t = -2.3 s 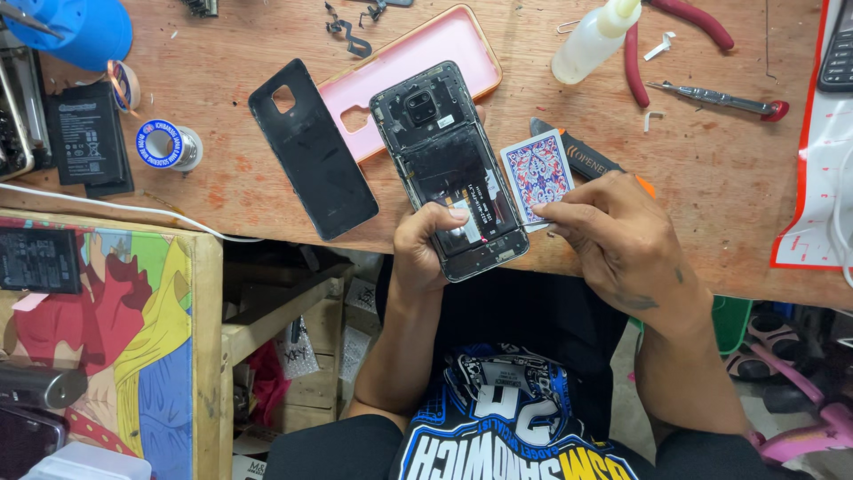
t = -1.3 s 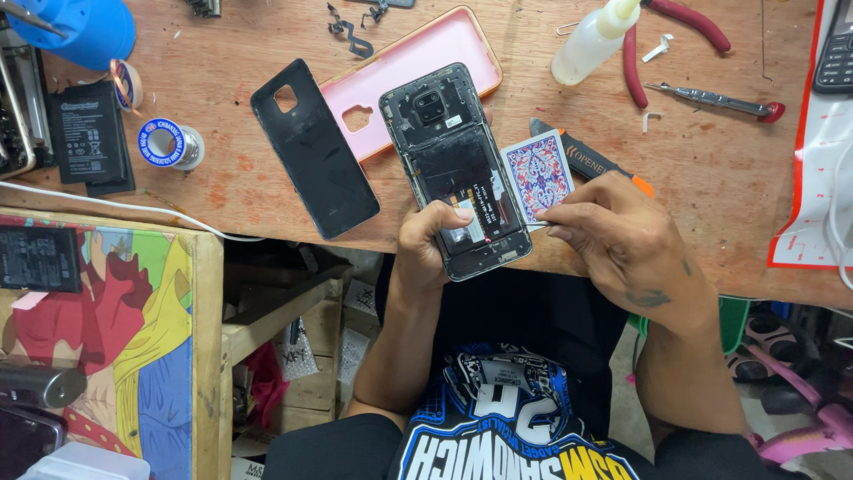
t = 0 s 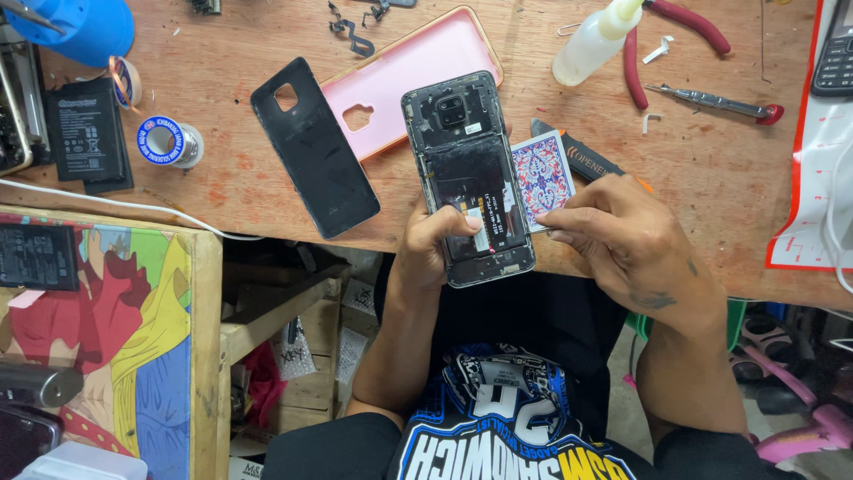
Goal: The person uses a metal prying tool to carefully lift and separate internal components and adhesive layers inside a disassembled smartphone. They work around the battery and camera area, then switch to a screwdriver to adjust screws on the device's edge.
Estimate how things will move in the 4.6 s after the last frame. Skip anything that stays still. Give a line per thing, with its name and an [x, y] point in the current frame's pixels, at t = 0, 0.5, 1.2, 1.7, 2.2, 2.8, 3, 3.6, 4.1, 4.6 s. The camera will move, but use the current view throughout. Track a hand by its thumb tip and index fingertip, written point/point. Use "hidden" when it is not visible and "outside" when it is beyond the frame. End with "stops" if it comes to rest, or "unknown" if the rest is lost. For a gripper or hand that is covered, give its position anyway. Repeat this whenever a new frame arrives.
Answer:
opened black smartphone: [468, 179] [470, 177] [479, 172] [485, 168] stops
metal tweezers (prying tool): [554, 229] [559, 212] [567, 182] [567, 178] [581, 158] [571, 141] [570, 138] [575, 135] hidden hidden
left hand: [464, 222]/[483, 170] [464, 222]/[483, 164] [472, 199]/[493, 155] [474, 198]/[496, 149] [474, 197]/[495, 155] [476, 197]/[502, 153] [476, 194]/[504, 146] stops
right hand: [570, 236]/[545, 213] [582, 231]/[562, 183] [565, 191]/[562, 169] [572, 196]/[555, 162] [586, 163]/[590, 140] [591, 147]/[579, 128] [600, 147]/[574, 129] [584, 147]/[583, 121] [602, 143]/[574, 125] [582, 146]/[560, 117]

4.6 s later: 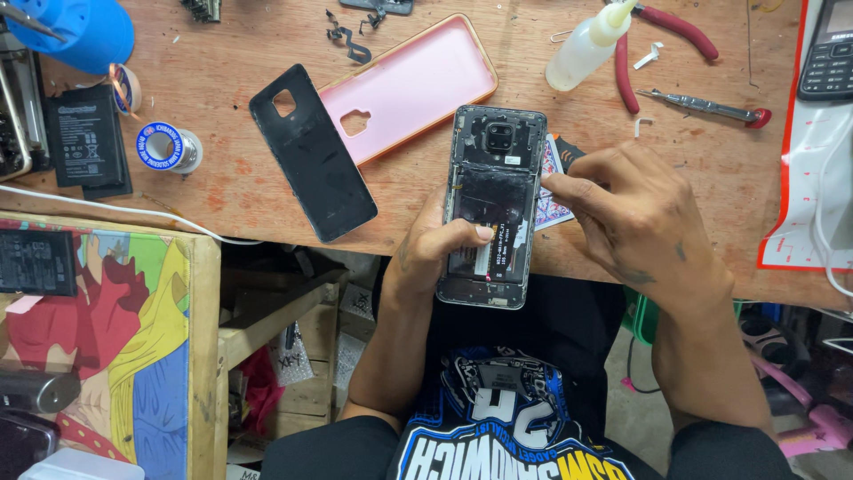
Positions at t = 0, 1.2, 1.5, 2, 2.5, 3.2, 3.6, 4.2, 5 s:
metal tweezers (prying tool): hidden [564, 203] [551, 194] [549, 190] hidden hidden [557, 202] [564, 189] [588, 196]
left hand: [480, 229]/[501, 188] [477, 228]/[498, 189] [475, 229]/[499, 187] [476, 230]/[498, 197] [480, 228]/[500, 199] [483, 227]/[501, 198] [492, 232]/[504, 202] [501, 235]/[506, 205] [502, 220]/[509, 188]
right hand: [566, 197]/[547, 177] [562, 203]/[560, 190] [568, 199]/[552, 182] [561, 199]/[556, 186] [551, 201]/[541, 189] [544, 216]/[533, 197] [535, 201]/[535, 194] [533, 190]/[535, 190] [530, 183]/[539, 183]

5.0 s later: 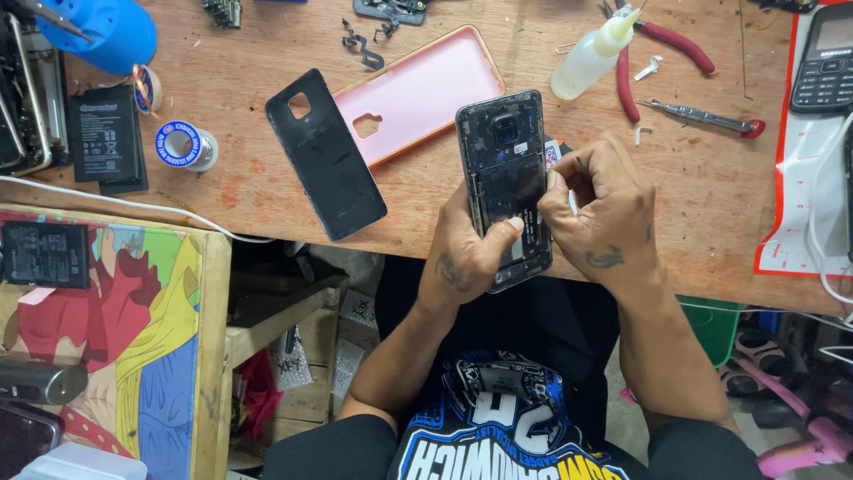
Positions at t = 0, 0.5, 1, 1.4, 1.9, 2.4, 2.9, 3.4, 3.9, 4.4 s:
opened black smartphone: [505, 191] [506, 191] [519, 226] [508, 166] [524, 147] [479, 139] stops
metal tweezers (prying tool): [634, 190] [657, 196] [602, 152] [612, 211] [633, 167] [570, 180] [571, 185] [570, 191] [562, 162] [574, 198]
left hand: [513, 224]/[522, 182] [508, 221]/[518, 183] [505, 228]/[530, 217] [533, 223]/[507, 150] [540, 166]/[555, 151] [501, 158]/[514, 146] [509, 159]/[525, 144] [500, 162]/[514, 155] [499, 164]/[522, 146] [502, 165]/[516, 156]
right hand: [550, 176]/[562, 175] [627, 183]/[634, 193] [567, 171]/[564, 142] [582, 211]/[581, 175] [633, 170]/[630, 151] [563, 180]/[561, 156] [554, 182]/[552, 157] [545, 173]/[546, 159] [561, 164]/[552, 141] [553, 183]/[544, 158]

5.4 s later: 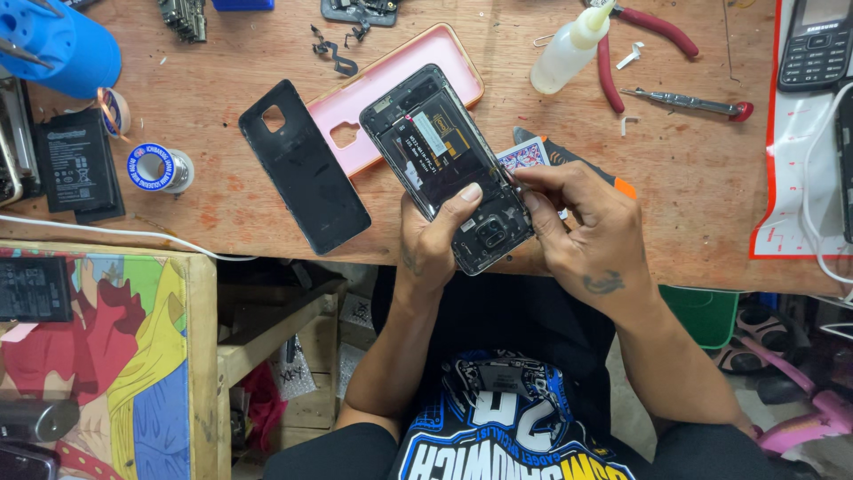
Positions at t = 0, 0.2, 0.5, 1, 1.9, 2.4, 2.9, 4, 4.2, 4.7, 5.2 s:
opened black smartphone: [449, 169] [448, 169] [446, 168] [452, 168] [455, 167] [449, 165] [436, 160] [455, 189] stops
metal tweezers (prying tool): [533, 191] [534, 183] [540, 159] [534, 176] [547, 174] [558, 202] [570, 231] [543, 315] [537, 319] [533, 310] [528, 301]
left hand: [471, 191]/[487, 173] [473, 192]/[498, 171] [475, 194]/[494, 171] [483, 192]/[496, 182] [479, 191]/[498, 176] [473, 185]/[489, 170] [470, 180]/[475, 170] [502, 271]/[482, 195] [497, 263]/[482, 202] stops
right hand: [527, 193]/[522, 173] [530, 188]/[527, 163] [531, 175]/[526, 153] [510, 172]/[512, 162] [530, 182]/[537, 184] [617, 213]/[597, 203] [559, 233]/[554, 201] [525, 288]/[539, 294] [519, 291]/[534, 300] [513, 279]/[527, 284] [509, 270]/[521, 274]

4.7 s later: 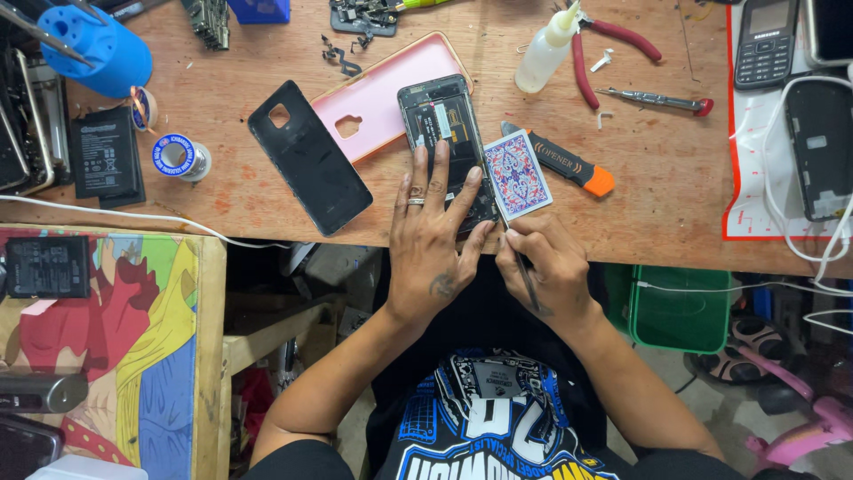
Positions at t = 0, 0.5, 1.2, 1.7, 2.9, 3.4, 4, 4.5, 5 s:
opened black smartphone: [448, 155] [447, 154] [445, 149] [446, 148] [446, 148] [448, 148] [451, 150] [463, 154] [466, 136]
metal tweezers (prying tool): [520, 263] [515, 254] [514, 257] [515, 247] [520, 237] [532, 236] [545, 243] [547, 239] [556, 243]
left hand: [487, 226]/[477, 168] [487, 226]/[477, 167] [483, 220]/[474, 163] [482, 221]/[474, 165] [482, 222]/[474, 164] [484, 222]/[478, 163] [492, 230]/[493, 213] [493, 232]/[455, 162] [478, 223]/[437, 159]
right hand: [501, 236]/[514, 238] [497, 229]/[508, 228] [499, 233]/[509, 236] [496, 223]/[510, 225] [501, 218]/[516, 216] [513, 221]/[527, 210] [525, 230]/[539, 218] [522, 213]/[530, 180] [526, 225]/[520, 199]

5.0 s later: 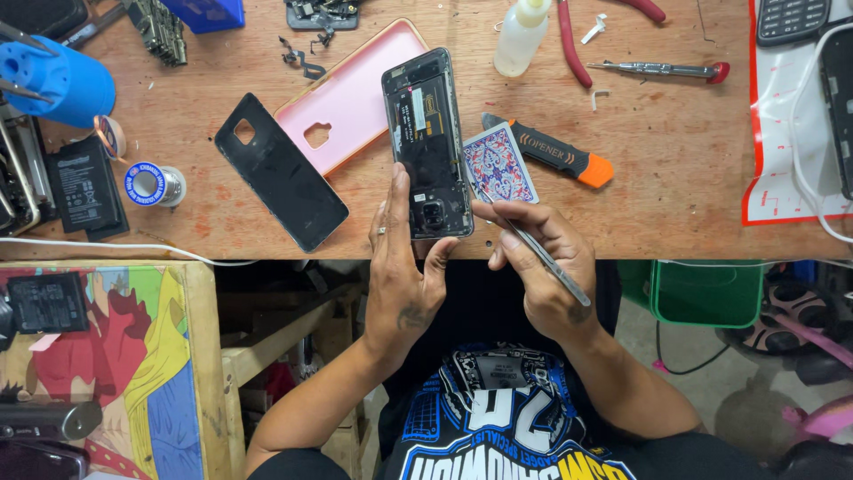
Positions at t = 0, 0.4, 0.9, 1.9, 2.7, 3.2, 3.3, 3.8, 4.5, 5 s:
opened black smartphone: [426, 144] [429, 145] [425, 172] [430, 187] [411, 182] [393, 164] [386, 162] [394, 165] [406, 176] [412, 179]
metal tweezers (prying tool): [542, 256] [533, 244] [545, 243] [565, 247] [579, 236] [623, 234] [631, 228] [524, 279] stops
left hand: [452, 240]/[395, 174] [459, 238]/[396, 168] [439, 211]/[427, 175] [446, 230]/[434, 196] [410, 223]/[414, 167] [399, 204]/[396, 151] [394, 208]/[381, 152] [412, 202]/[394, 166] [424, 210]/[406, 181] [429, 214]/[410, 186]
right hand: [508, 237]/[498, 208] [477, 229]/[498, 200] [493, 248]/[512, 207] [512, 234]/[530, 208] [563, 217]/[547, 210] [598, 219]/[575, 212] [606, 215]/[585, 196] [492, 252]/[504, 242] [495, 238]/[502, 233] [488, 239]/[495, 232]

